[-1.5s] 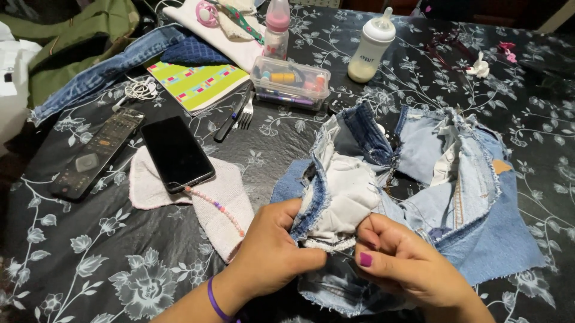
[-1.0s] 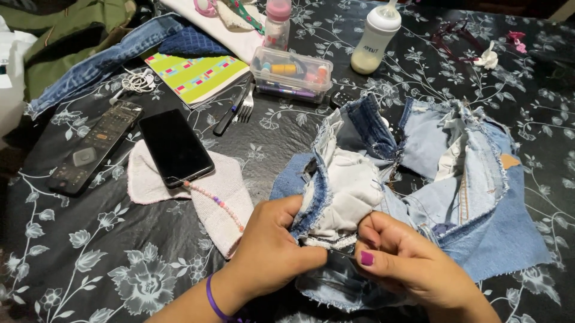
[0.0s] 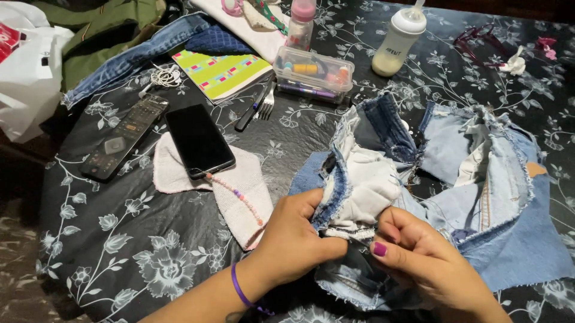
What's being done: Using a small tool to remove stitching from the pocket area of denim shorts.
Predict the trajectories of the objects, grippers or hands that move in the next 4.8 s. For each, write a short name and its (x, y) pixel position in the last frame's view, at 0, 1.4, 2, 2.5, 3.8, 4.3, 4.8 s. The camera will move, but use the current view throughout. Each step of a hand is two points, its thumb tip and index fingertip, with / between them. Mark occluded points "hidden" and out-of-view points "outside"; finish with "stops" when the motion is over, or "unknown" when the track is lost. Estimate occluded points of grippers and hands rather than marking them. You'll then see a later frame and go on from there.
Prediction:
light blue denim shorts: (411, 203) (406, 192) (431, 186) (435, 178) (430, 205) (429, 210) (430, 211)
yellow thread snips: (367, 246) (405, 248) (407, 226) (415, 224) (385, 260) (374, 271) (417, 278)
left hand: (341, 241)/(342, 224) (354, 242)/(346, 221) (366, 241)/(375, 227) (364, 254)/(348, 250) (351, 252)/(349, 250) (355, 260)/(352, 259) (355, 250)/(348, 251)
right hand: (374, 246)/(399, 245) (379, 263)/(401, 230) (384, 230)/(403, 207) (382, 221)/(396, 188) (394, 263)/(387, 261) (381, 275)/(377, 272) (378, 255)/(408, 260)

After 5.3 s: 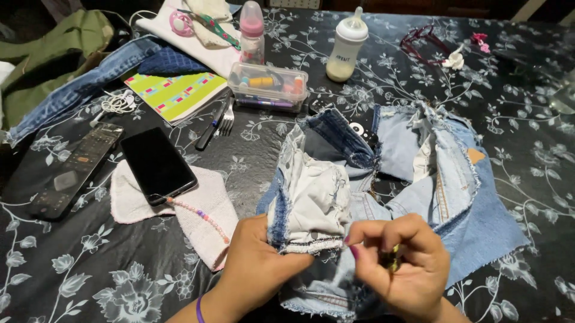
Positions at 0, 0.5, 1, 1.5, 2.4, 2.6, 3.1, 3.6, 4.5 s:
light blue denim shorts: (374, 208) (372, 208) (370, 208) (369, 210) (373, 199) (377, 199) stops
yellow thread snips: (392, 258) (346, 291) (352, 281) (346, 295) (360, 247) (362, 247) (351, 250) (350, 240) (345, 244)
left hand: (308, 255)/(298, 254) (311, 258)/(289, 261) (308, 254)/(297, 251) (310, 257)/(294, 259) (306, 242)/(312, 230) (308, 240)/(318, 231) (312, 241)/(319, 231) (307, 241)/(317, 224) (317, 239)/(312, 215)
right hand: (354, 248)/(387, 250) (328, 258)/(352, 267) (329, 252)/(357, 263) (334, 259)/(359, 270) (353, 255)/(351, 248) (356, 254)/(354, 249) (353, 256)/(353, 251) (357, 241)/(360, 251) (354, 245)/(354, 255)

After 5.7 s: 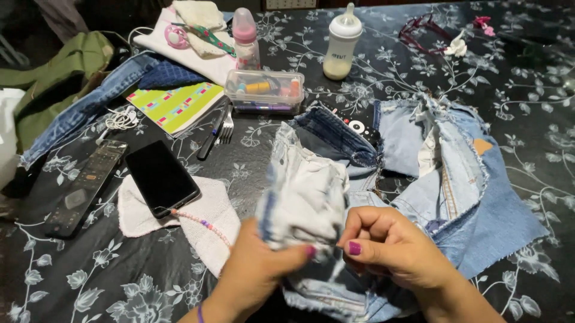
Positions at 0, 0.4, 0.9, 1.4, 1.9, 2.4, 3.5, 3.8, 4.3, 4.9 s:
left hand: (316, 249)/(317, 232) (311, 241)/(306, 222) (310, 243)/(302, 224) (308, 240)/(300, 219) (309, 241)/(301, 222) (308, 240)/(303, 219) (304, 236)/(300, 214) (304, 235)/(300, 212) (306, 237)/(300, 219) (303, 230)/(299, 206)
right hand: (346, 246)/(347, 249) (355, 247)/(356, 250) (348, 245)/(354, 253) (352, 246)/(358, 253) (349, 245)/(355, 253) (345, 245)/(348, 250) (349, 241)/(350, 230) (347, 244)/(347, 233) (344, 243)/(342, 235) (345, 237)/(344, 238)

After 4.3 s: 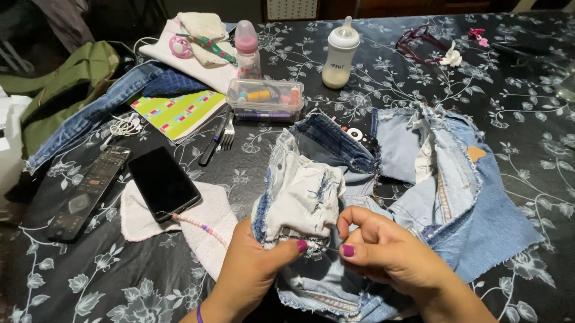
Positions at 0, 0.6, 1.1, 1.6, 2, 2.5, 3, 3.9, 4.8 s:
light blue denim shorts: (376, 204) (376, 204) (373, 206) (371, 206) (368, 207) (368, 207) (369, 207) (358, 204) (360, 206)
yellow thread snips: (336, 251) (338, 249) (338, 251) (340, 255) (338, 253) (336, 251) (332, 248) (371, 227) (341, 253)
left hand: (306, 242)/(300, 224) (303, 235)/(299, 212) (307, 244)/(300, 218) (305, 243)/(303, 219) (305, 241)/(301, 218) (297, 241)/(296, 211) (302, 235)/(302, 201) (326, 268)/(318, 259) (302, 240)/(297, 222)
right hand: (342, 248)/(341, 240) (344, 242)/(343, 243) (343, 245)/(345, 245) (346, 255)/(343, 246) (342, 248)/(343, 245) (342, 244)/(342, 244) (338, 243)/(338, 239) (378, 225)/(373, 225) (348, 242)/(336, 243)

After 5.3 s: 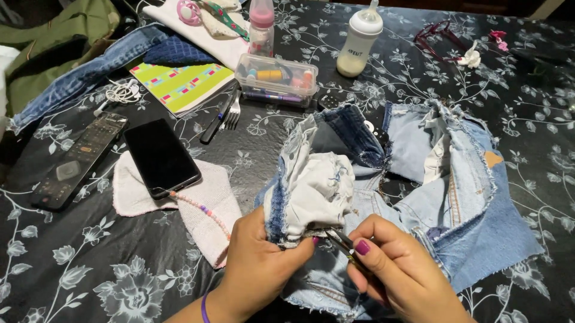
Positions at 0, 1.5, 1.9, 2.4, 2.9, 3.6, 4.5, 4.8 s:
yellow thread snips: (351, 252) (333, 252) (336, 250) (339, 252) (338, 253) (339, 251) (352, 234) (355, 243)
left hand: (308, 236)/(306, 216) (320, 238)/(322, 216) (308, 224)/(305, 193) (306, 227)/(307, 199) (306, 228)/(307, 203) (310, 231)/(311, 208) (314, 233)/(309, 209) (307, 229)/(310, 220)
right hand: (357, 243)/(351, 257) (341, 249)/(357, 247) (344, 242)/(355, 246) (343, 239)/(354, 247) (342, 240)/(353, 249) (343, 239)/(354, 244) (357, 244)/(355, 226) (347, 251)/(341, 227)

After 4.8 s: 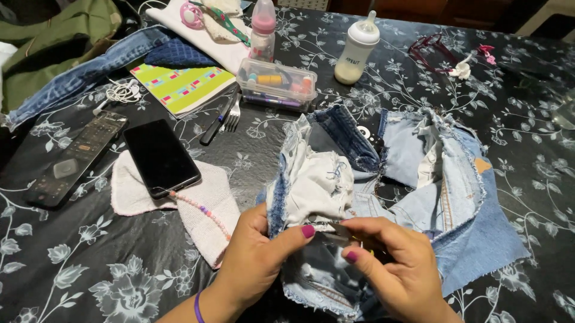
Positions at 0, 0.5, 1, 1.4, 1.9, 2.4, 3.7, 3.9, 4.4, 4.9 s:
yellow thread snips: (357, 242) (359, 246) (355, 282) (352, 282) (353, 282) (356, 282) (336, 251) (339, 255) (338, 252) (340, 257)
left hand: (311, 228)/(312, 220) (316, 231)/(315, 215) (323, 238)/(318, 227) (324, 239)/(319, 228) (321, 238)/(321, 223) (322, 239)/(319, 228) (320, 234)/(317, 222) (321, 234)/(321, 224) (322, 235)/(321, 221) (315, 229)/(314, 212)
right hand: (349, 250)/(343, 227) (350, 251)/(340, 250) (341, 251)/(349, 277) (338, 251)/(352, 275) (336, 249)/(351, 273) (337, 249)/(350, 275) (345, 246)/(336, 265) (349, 236)/(340, 260) (343, 238)/(345, 257) (346, 232)/(342, 256)

